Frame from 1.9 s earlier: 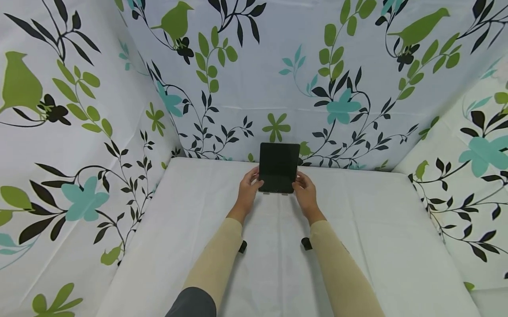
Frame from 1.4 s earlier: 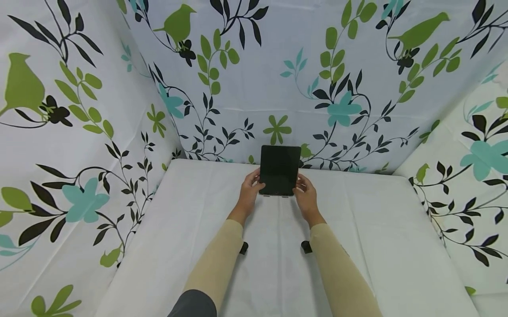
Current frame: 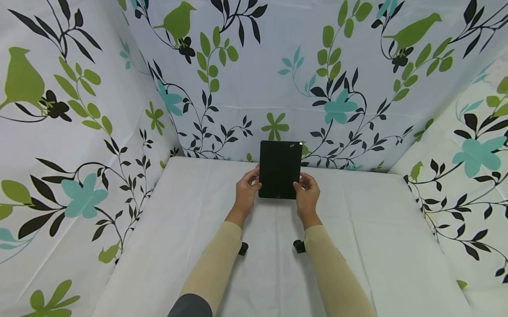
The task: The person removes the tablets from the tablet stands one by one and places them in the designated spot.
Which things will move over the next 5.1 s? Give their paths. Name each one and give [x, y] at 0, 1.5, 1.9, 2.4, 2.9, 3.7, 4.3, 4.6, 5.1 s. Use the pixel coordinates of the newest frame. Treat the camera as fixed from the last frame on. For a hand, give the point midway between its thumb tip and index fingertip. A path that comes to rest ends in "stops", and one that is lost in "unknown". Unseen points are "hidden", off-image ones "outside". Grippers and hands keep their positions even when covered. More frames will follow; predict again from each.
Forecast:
black tablet: [280, 170] [259, 166] [249, 169] [240, 176] [236, 183] [231, 189] [228, 195] stops
left hand: [257, 175] [234, 170] [226, 172] [218, 179] [214, 184] [208, 190] [206, 195] stops
right hand: [293, 178] [272, 175] [262, 176] [253, 183] [249, 187] [243, 197] [241, 201] stops

